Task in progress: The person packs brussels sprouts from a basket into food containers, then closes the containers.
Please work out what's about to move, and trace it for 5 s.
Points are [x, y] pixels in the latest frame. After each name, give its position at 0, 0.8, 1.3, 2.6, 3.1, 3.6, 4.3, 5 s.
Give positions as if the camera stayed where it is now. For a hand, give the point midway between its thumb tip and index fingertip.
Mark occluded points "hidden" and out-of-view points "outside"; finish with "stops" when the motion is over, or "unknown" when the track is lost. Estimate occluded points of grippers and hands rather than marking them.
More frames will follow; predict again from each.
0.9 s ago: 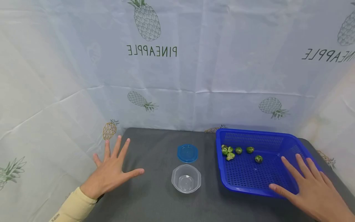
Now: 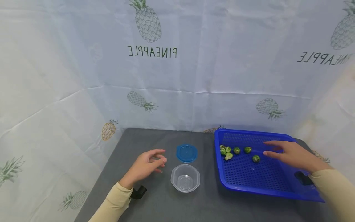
green brussels sprout: [256, 158] [256, 159] [255, 159] [236, 151] [200, 157] [180, 173] [180, 181] [180, 180]
left hand: [165, 158] [174, 170] stops
right hand: [266, 150] [258, 156] [258, 157] [236, 152] [199, 158] [178, 175] [178, 185] [216, 156]

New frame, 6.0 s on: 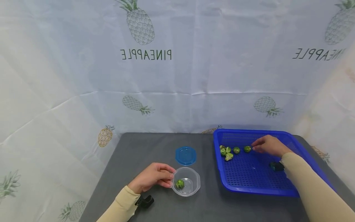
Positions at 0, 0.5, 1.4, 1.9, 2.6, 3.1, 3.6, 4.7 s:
green brussels sprout: [247, 149] [247, 149] [247, 149] [240, 146] [198, 158] [185, 171] [183, 175] [186, 179]
right hand: [255, 149] [252, 149] [251, 149] [244, 147] [202, 158] [186, 173] [183, 177] [198, 165]

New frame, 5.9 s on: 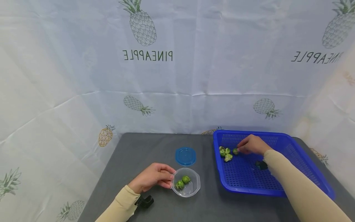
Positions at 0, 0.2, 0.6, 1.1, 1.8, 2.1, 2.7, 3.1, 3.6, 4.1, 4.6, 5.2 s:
green brussels sprout: [236, 151] [236, 151] [235, 152] [235, 152] [238, 149] [230, 150] [190, 174] [185, 185] [187, 191] stops
right hand: [240, 151] [239, 152] [238, 153] [237, 153] [240, 150] [231, 151] [191, 176] [185, 188] [184, 181] [222, 147] [235, 153] [232, 156]

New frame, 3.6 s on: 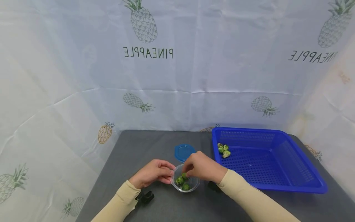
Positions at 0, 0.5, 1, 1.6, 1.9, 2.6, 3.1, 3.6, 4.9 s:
pale leafy brussels sprout: [226, 154] [226, 154] [226, 154] [226, 153] [226, 154] [227, 153] [229, 151] [214, 153] [189, 178]
right hand: [184, 177] [221, 144] [233, 150] [230, 153] [230, 153] [229, 154] [232, 152] [217, 154] [188, 177]

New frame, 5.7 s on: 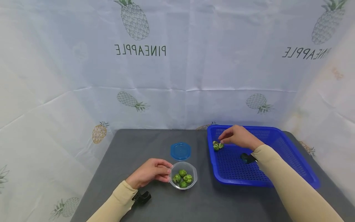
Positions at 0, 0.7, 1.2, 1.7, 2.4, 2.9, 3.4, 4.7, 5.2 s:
small pale brussels sprout: [221, 146] [221, 146] [221, 146] [221, 145] [223, 145] [226, 146] [198, 156] [176, 181] [176, 183]
right hand: [221, 143] [226, 144] [224, 145] [223, 146] [224, 146] [227, 146] [200, 156] [175, 182] [188, 166]

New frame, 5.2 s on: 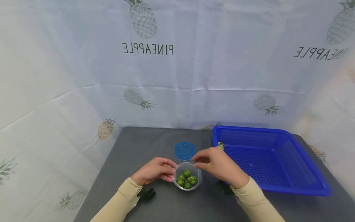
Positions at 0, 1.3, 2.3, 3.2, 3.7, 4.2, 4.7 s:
green brussels sprout: [221, 148] [221, 148] [222, 148] [225, 148] [198, 160] [183, 169] [181, 171]
right hand: [193, 166] [224, 149] [223, 150] [226, 149] [197, 163] [181, 172] [186, 161]

